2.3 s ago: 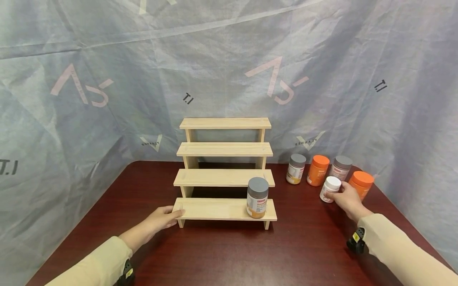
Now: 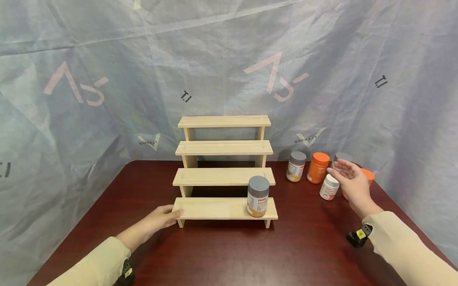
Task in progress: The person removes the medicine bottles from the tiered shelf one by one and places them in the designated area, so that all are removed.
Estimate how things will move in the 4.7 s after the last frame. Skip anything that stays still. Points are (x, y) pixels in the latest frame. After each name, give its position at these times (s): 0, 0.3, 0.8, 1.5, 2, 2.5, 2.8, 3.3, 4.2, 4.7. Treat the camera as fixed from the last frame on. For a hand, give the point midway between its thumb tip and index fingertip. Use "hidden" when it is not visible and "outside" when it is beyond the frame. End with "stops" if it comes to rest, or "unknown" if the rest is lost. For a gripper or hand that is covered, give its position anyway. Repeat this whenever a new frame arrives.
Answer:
right hand: (335, 164) (331, 162) (316, 165) (295, 169) (271, 180) (263, 185) (257, 188) stops

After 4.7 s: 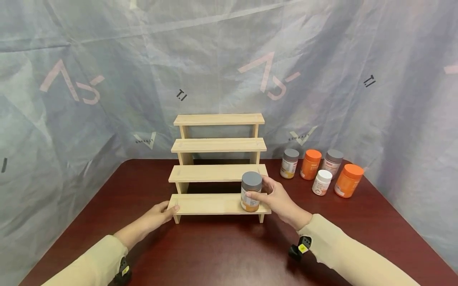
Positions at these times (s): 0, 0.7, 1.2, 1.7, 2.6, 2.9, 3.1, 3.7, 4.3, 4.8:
grey-lidded medicine bottle with white and orange label: (250, 191) (255, 193) (263, 191) (270, 186) (283, 179) (286, 177) (288, 178) (291, 175) (297, 179) (299, 180)
right hand: (250, 184) (255, 186) (262, 183) (270, 176) (285, 169) (288, 168) (289, 168) (293, 164) (299, 168) (300, 170)

